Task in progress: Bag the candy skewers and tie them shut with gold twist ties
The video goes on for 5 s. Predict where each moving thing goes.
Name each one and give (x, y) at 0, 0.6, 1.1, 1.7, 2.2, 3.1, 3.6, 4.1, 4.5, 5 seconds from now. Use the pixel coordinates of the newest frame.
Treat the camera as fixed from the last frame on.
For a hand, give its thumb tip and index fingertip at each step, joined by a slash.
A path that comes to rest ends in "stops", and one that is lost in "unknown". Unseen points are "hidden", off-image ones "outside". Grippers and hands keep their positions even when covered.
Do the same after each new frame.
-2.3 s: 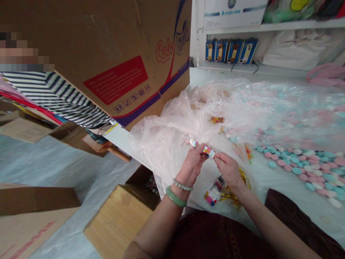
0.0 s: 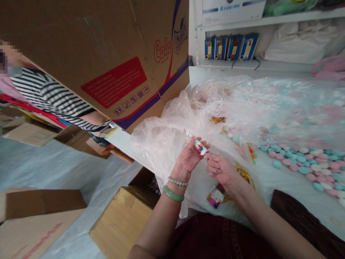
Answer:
pastel candy skewer: (201, 148) (201, 147) (202, 147) (203, 145) (203, 146) (199, 144) (195, 147) (198, 144) (194, 144) (196, 142)
left hand: (195, 137)/(199, 141) (199, 139)/(203, 143) (203, 141)/(205, 144) (204, 142)/(209, 144) (205, 141)/(206, 145) (204, 143)/(204, 145) (188, 134)/(192, 136) (197, 139)/(197, 140) (187, 131)/(191, 136) (196, 136)/(198, 138)

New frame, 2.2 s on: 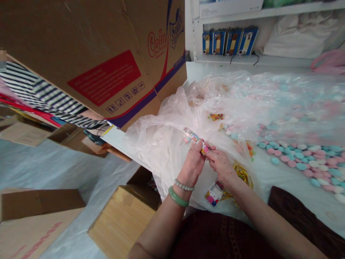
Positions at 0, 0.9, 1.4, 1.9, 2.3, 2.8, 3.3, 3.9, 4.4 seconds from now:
pastel candy skewer: (201, 144) (197, 142) (193, 145) (195, 142) (191, 142) (194, 140) (194, 137) (194, 139) (193, 141)
clear printed candy bag: (197, 140) (194, 138) (190, 142) (193, 139) (189, 140) (191, 138) (191, 134) (192, 137) (191, 139)
left hand: (202, 139)/(204, 143) (201, 141)/(202, 143) (185, 132)/(190, 134) (194, 137)/(195, 138) (184, 128)/(188, 133) (194, 134)/(195, 136) (199, 137)/(202, 140) (200, 146)/(197, 141) (198, 150)/(198, 152)
right hand: (204, 150)/(210, 159) (203, 153)/(204, 156) (201, 159)/(204, 160) (204, 156)/(204, 160) (203, 158)/(205, 162) (201, 154)/(201, 157) (201, 149)/(199, 151) (203, 149)/(202, 152) (203, 156)/(200, 159)

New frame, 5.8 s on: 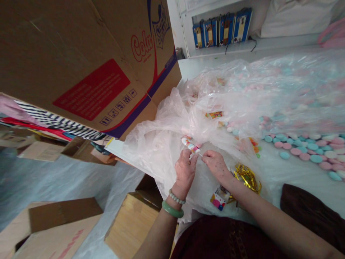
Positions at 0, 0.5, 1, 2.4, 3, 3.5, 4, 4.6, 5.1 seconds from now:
pastel candy skewer: (192, 147) (191, 148) (190, 149) (186, 150) (187, 148) (189, 152) (186, 155) (181, 150) (186, 150)
clear printed candy bag: (190, 145) (189, 147) (189, 147) (184, 148) (185, 148) (188, 150) (183, 154) (178, 149) (184, 150)
left hand: (195, 155)/(193, 155) (194, 155)/(194, 155) (192, 157)/(191, 160) (189, 157)/(190, 160) (192, 156)/(190, 155) (189, 160)/(191, 160) (192, 161)/(193, 166) stops
right hand: (203, 159)/(202, 162) (203, 160)/(201, 163) (202, 161)/(201, 164) (197, 159)/(196, 163) (198, 160)/(196, 165) (199, 164)/(198, 165) (201, 162)/(198, 164) (195, 161)/(195, 165) (199, 160)/(198, 162)

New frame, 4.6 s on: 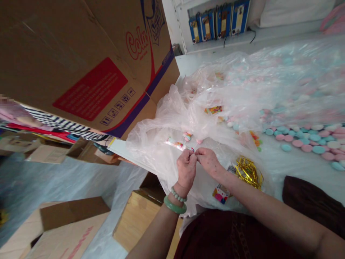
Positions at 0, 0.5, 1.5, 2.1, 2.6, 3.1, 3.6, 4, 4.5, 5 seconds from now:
pastel candy skewer: (182, 147) (187, 147) (191, 145) (187, 152) (189, 150) (187, 154) (193, 146) stops
clear printed candy bag: (180, 145) (186, 146) (190, 143) (184, 151) (187, 148) (184, 154) (191, 145) stops
left hand: (193, 156)/(194, 160) (193, 157)/(195, 159) (197, 157)/(198, 161) (203, 164)/(206, 165) (193, 157)/(196, 160) (200, 162)/(203, 166) (198, 155)/(200, 159) (203, 150)/(201, 154) (202, 151)/(201, 153) (201, 153)/(198, 155)
right hand: (197, 157)/(196, 160) (200, 156)/(199, 157) (199, 160)/(201, 161) (204, 160)/(204, 163) (201, 160)/(203, 165) (203, 158)/(202, 162) (204, 157)/(206, 162) (200, 162)/(203, 165) (200, 166)/(204, 169) (204, 162)/(206, 163)

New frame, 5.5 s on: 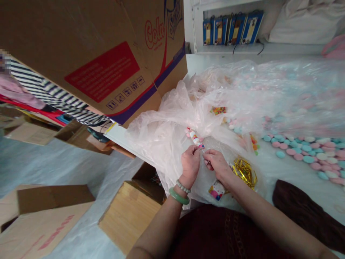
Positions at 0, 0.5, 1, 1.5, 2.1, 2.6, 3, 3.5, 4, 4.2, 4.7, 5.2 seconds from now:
pastel candy skewer: (197, 141) (197, 140) (196, 141) (197, 145) (201, 148) (198, 150) (197, 150) (198, 152) (198, 153) (198, 152) (195, 149) (195, 148)
clear printed candy bag: (196, 140) (195, 140) (194, 140) (196, 144) (200, 146) (196, 148) (195, 149) (197, 151) (197, 152) (195, 152) (192, 147) (192, 146)
left hand: (199, 150)/(201, 151) (201, 150)/(202, 153) (203, 152)/(204, 155) (204, 152)/(205, 157) (204, 153)/(204, 156) (205, 159)/(205, 165) (203, 158)/(204, 164) (206, 158)/(207, 164) (204, 154)/(208, 158) (208, 156)/(209, 154) (206, 151)/(210, 149) (204, 150)/(210, 150)
right hand: (203, 156)/(205, 158) (201, 149)/(204, 147) (204, 147)/(203, 151) (208, 150)/(207, 153) (205, 158)/(209, 162) (208, 162)/(210, 165) (207, 155)/(206, 156) (207, 157)/(206, 160) (209, 160)/(207, 163) (211, 156)/(208, 159) (210, 157)/(208, 159) (204, 156)/(208, 162)

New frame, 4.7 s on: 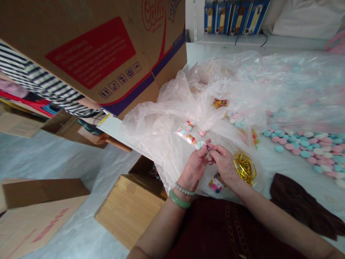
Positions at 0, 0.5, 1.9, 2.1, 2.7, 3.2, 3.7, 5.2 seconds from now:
pastel candy skewer: (196, 142) (196, 141) (198, 137) (197, 138) (202, 140) (200, 140) (207, 145) (205, 147)
clear printed candy bag: (192, 140) (193, 139) (197, 135) (196, 137) (202, 138) (200, 138) (208, 142) (206, 144)
left hand: (207, 145)/(212, 143) (206, 144)/(211, 143) (205, 142)/(204, 148) (203, 144)/(202, 149) (210, 146)/(212, 151) (205, 147)/(207, 151) (207, 157)/(211, 161) (205, 156)/(203, 166)
right hand: (211, 150)/(209, 153) (206, 149)/(209, 156) (208, 153)/(208, 158) (206, 152)/(206, 156) (210, 146)/(208, 151) (209, 151)/(206, 149) stops

